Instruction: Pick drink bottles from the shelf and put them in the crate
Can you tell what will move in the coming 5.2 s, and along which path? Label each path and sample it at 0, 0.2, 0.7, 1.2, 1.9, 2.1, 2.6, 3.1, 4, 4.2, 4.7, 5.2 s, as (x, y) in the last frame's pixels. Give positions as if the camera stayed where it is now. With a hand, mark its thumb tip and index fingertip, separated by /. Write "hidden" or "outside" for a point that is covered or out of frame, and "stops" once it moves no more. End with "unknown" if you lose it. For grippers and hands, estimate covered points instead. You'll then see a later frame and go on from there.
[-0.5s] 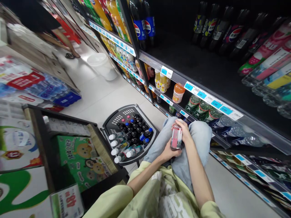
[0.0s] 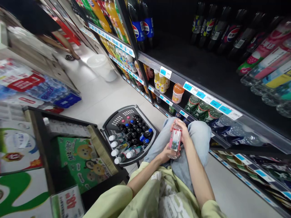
clear bottle with pink label and white cap: (175, 140) (174, 140) (175, 139) (174, 139) (176, 140) (174, 140) (159, 136) (152, 141) (113, 137) (103, 133) (110, 132) (113, 132)
left hand: (177, 153)/(178, 148) (174, 153)/(178, 149) (169, 151)/(178, 147) (170, 150)/(179, 146) (181, 152)/(176, 139) (180, 153)/(173, 137) (164, 145)/(158, 133) (145, 141)/(143, 133) (99, 135)/(97, 139) (95, 131)/(91, 134) (105, 129)/(100, 131) (110, 129)/(105, 131)
right hand: (175, 120)/(175, 123) (177, 120)/(175, 122) (179, 118)/(177, 122) (180, 117)/(177, 122) (173, 121)/(173, 125) (174, 122)/(173, 126) (157, 146)/(156, 135) (153, 151)/(151, 140) (155, 142)/(153, 139) (155, 141)/(153, 139) (156, 140)/(154, 139) (157, 139)/(155, 138)

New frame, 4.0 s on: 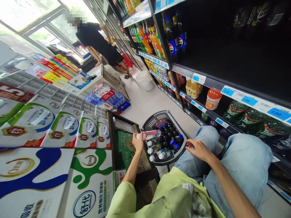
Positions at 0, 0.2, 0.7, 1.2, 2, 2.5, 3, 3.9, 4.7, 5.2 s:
clear bottle with pink label and white cap: (150, 135) (144, 131) (148, 131) (150, 131) (151, 133) (151, 129) (151, 129) (151, 129) (151, 129) hidden
left hand: (141, 132)/(140, 135) (139, 128)/(137, 130) (145, 128)/(142, 129) (148, 128)/(144, 129) (150, 131)/(146, 131) (155, 123)/(154, 124) (200, 143)/(201, 146) unknown
right hand: (186, 147)/(184, 144) (186, 147)/(184, 144) (187, 145)/(185, 144) (188, 145)/(186, 143) (188, 144)/(186, 143) (185, 141)/(184, 138) (193, 134)/(190, 132) (214, 131)/(213, 127) (217, 138)/(218, 134) outside

